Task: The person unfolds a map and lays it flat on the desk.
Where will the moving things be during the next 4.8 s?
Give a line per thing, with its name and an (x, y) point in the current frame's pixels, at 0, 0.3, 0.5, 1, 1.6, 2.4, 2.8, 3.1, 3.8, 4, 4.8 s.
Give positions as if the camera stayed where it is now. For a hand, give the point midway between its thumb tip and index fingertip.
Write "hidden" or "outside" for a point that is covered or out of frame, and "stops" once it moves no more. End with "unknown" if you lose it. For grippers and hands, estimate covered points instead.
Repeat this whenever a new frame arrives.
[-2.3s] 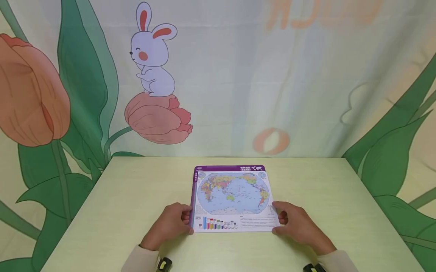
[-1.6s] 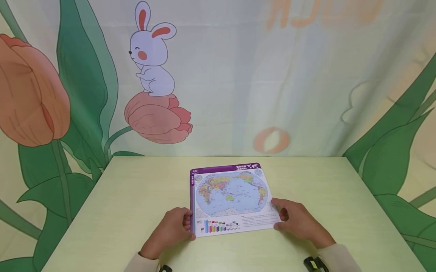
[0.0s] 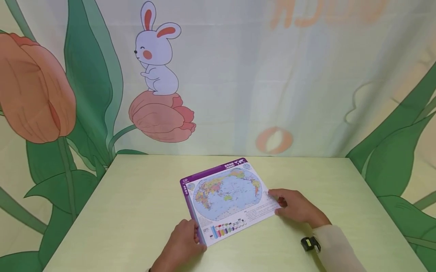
left hand: (204, 231) (206, 231) (207, 233) (209, 235) (191, 208) (182, 186) (184, 184) (184, 183) (185, 184) (185, 184) (181, 194)
right hand: (268, 197) (268, 195) (267, 193) (267, 191) (247, 210) (221, 236) (213, 235) (213, 235) (214, 235) (214, 235) (221, 237)

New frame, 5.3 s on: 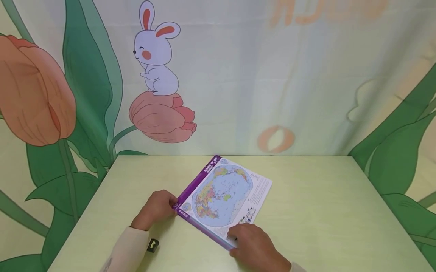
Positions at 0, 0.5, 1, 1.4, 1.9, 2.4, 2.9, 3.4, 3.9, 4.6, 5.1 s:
left hand: (181, 203) (181, 211) (183, 219) (185, 223) (186, 216) stops
right hand: (229, 237) (236, 233) (241, 227) (244, 223) (243, 223) (232, 225) (215, 225) (201, 223) (197, 222) (199, 220) (207, 219)

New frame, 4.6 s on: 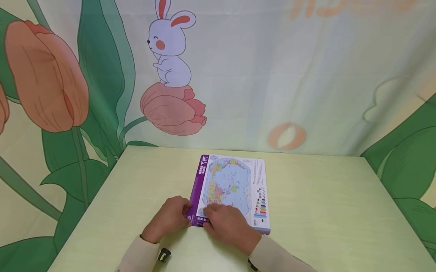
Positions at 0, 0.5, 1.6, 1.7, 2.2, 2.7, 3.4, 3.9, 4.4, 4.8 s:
foldable world map with purple border: (230, 192) (230, 192) (231, 191) (231, 191) (227, 191) (225, 187) (209, 189) stops
left hand: (194, 209) (194, 209) (193, 209) (193, 210) (186, 209) (177, 207) stops
right hand: (206, 213) (215, 212) (240, 202) (243, 201) (253, 193) (274, 186) (272, 190) (255, 195) (225, 204) (204, 214)

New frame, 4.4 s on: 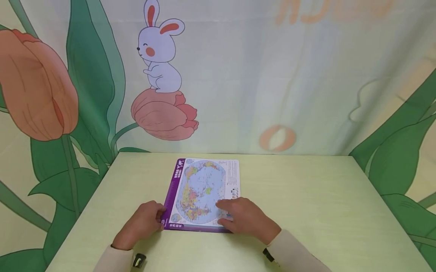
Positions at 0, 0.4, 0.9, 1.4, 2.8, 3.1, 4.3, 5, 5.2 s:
foldable world map with purple border: (204, 194) (204, 193) (205, 194) (205, 194) (208, 193) (209, 192) (216, 190) (240, 187) (247, 191)
left hand: (170, 211) (170, 212) (169, 213) (168, 214) (169, 213) (170, 212) (160, 211) (154, 211) (154, 211)
right hand: (218, 208) (197, 219) (185, 217) (184, 217) (216, 204) (225, 203) (266, 184) (322, 194) (338, 207)

